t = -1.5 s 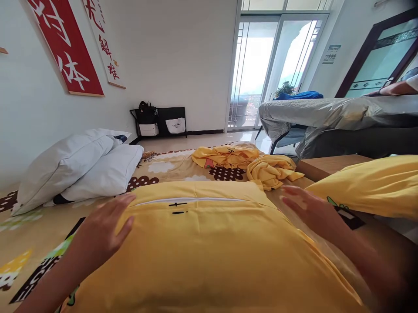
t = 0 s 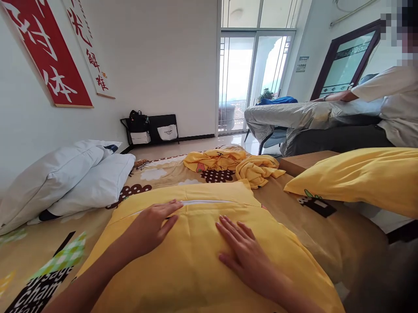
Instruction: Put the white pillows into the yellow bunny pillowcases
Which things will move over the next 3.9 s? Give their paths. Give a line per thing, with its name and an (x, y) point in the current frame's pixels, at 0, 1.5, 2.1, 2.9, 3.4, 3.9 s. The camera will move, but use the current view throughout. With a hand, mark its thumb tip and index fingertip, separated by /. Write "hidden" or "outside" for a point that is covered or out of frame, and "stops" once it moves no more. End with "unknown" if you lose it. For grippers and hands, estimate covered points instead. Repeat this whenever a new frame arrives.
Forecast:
left hand: (177, 215)/(183, 204) (228, 230)/(231, 217) (225, 229)/(230, 220) (241, 208)/(242, 209) unknown
right hand: (221, 254)/(215, 224) (247, 218)/(243, 217) (247, 216)/(240, 210) (249, 221)/(240, 216) stops

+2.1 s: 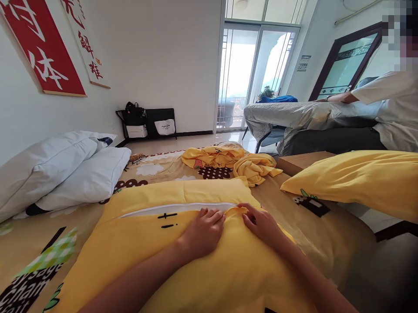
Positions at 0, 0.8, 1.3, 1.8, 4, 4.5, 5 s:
pillow in yellow bunny pillowcase: (186, 243) (189, 235) (188, 236) (190, 237) (188, 242) (187, 242) (185, 238)
left hand: (222, 227)/(227, 218) (238, 206)/(239, 207) unknown
right hand: (244, 214)/(237, 208) (246, 219)/(237, 214) (247, 220)/(237, 215) (247, 220)/(237, 217) (248, 218)/(242, 213) (247, 218)/(243, 219) (246, 217)/(244, 225)

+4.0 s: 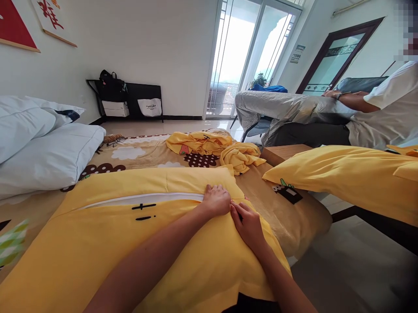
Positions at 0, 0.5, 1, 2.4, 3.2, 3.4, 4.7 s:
pillow in yellow bunny pillowcase: (167, 233) (166, 232) (164, 229) (164, 227) (165, 224) (165, 226) (165, 229)
right hand: (232, 207)/(225, 201) (231, 207)/(226, 208) (229, 206)/(227, 213) (227, 205)/(225, 211) (227, 203)/(222, 200) (227, 203)/(222, 201) (208, 208)/(204, 205)

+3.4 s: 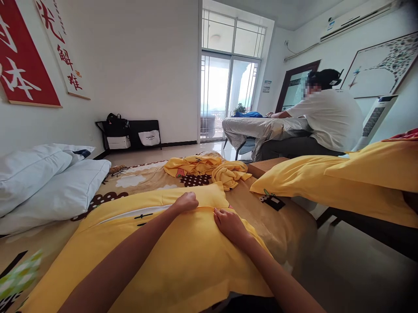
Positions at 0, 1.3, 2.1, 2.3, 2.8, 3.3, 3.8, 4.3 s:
pillow in yellow bunny pillowcase: (165, 240) (165, 240) (175, 223) (178, 219) (167, 221) (159, 221) (161, 222) (162, 222)
left hand: (197, 203)/(195, 204) (191, 209)/(191, 211) (192, 210)/(186, 211) (177, 209)/(175, 211) (142, 212)/(146, 213) (114, 220)/(120, 218) (88, 231)/(98, 225) (75, 237)/(88, 231)
right hand: (216, 214)/(213, 214) (199, 218)/(196, 217) (201, 217)/(196, 211) (202, 218)/(195, 211) (174, 213)/(166, 208) (148, 223)/(138, 219) (118, 229)/(113, 228) (89, 248)/(97, 236)

